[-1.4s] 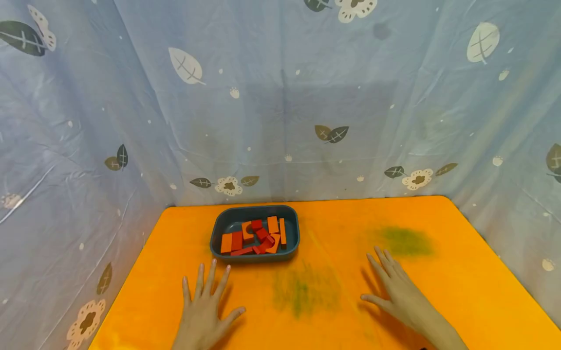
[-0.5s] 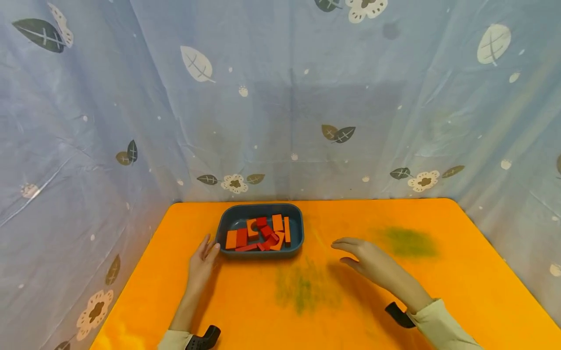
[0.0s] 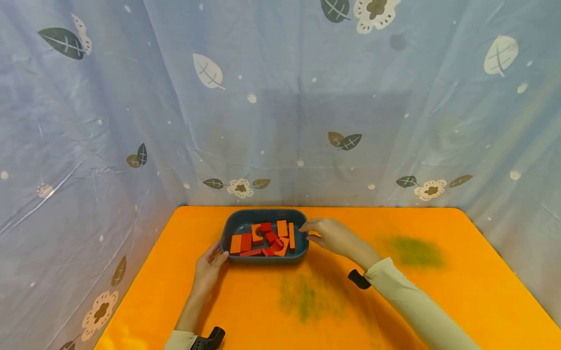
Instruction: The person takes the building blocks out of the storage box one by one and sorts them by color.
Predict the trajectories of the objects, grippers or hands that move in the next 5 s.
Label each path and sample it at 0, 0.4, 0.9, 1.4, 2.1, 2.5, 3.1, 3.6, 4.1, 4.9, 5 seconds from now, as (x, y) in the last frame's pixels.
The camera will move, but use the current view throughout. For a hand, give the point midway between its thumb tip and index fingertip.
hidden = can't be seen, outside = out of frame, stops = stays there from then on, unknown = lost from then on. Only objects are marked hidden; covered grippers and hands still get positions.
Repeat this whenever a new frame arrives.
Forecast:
long thin orange block: (292, 235) (292, 238) (292, 238) (292, 242) (294, 229) (309, 218) (337, 226) (336, 231) stops
right hand: (304, 239) (293, 232) (293, 230) (296, 231) (303, 223) (321, 214) (349, 225) (349, 231) (349, 230) (314, 222) (306, 226)

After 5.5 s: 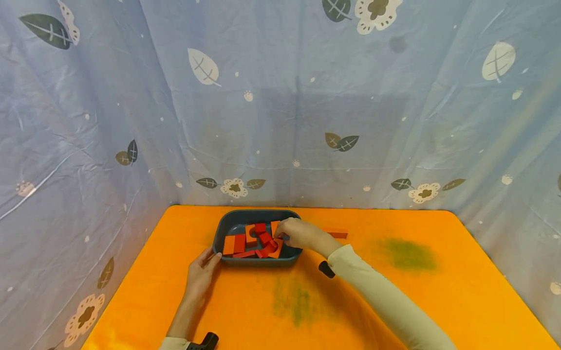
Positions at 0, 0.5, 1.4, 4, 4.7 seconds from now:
orange arch block: (277, 250) (277, 250) (281, 250) (361, 231) (361, 233)
right hand: (280, 242) (280, 245) (284, 246) (367, 231) (368, 231)

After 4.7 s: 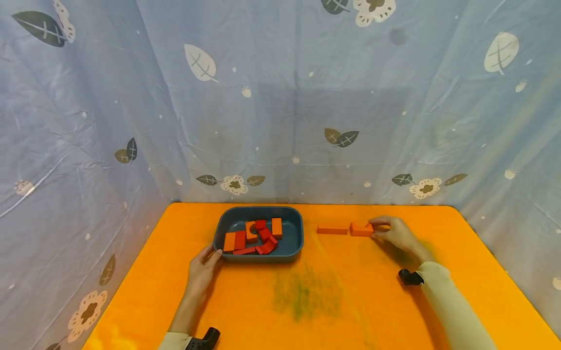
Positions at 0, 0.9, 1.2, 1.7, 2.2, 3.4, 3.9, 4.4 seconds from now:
orange rectangular block: (277, 227) (277, 227) (277, 227) (276, 227) (278, 231) (291, 227) (338, 216) (381, 222)
right hand: (368, 227) (336, 211) (310, 214) (280, 223) (281, 229) (297, 226) (345, 215) (390, 219)

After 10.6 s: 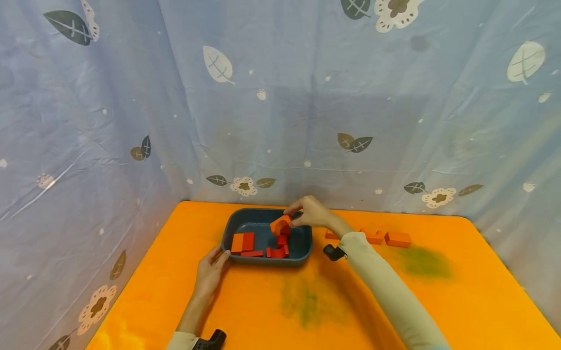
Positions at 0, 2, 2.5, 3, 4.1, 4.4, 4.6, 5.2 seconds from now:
orange arch block: (281, 226) hidden hidden (426, 242) stops

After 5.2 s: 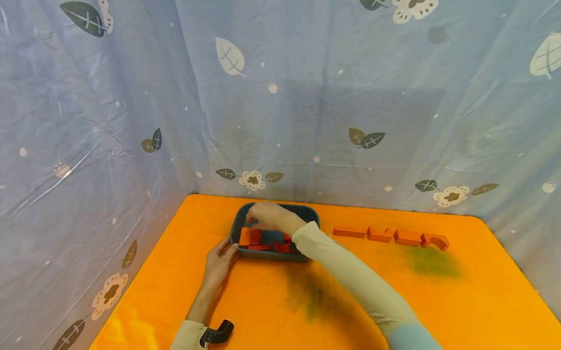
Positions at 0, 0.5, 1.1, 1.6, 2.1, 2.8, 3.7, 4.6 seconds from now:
orange rectangular block: (245, 236) (245, 241) (247, 240) (248, 237) (249, 237) (263, 226) (312, 218) (380, 220)
right hand: (249, 230) (244, 242) (250, 241) (255, 237) (256, 237) (265, 223) (321, 214) (393, 219)

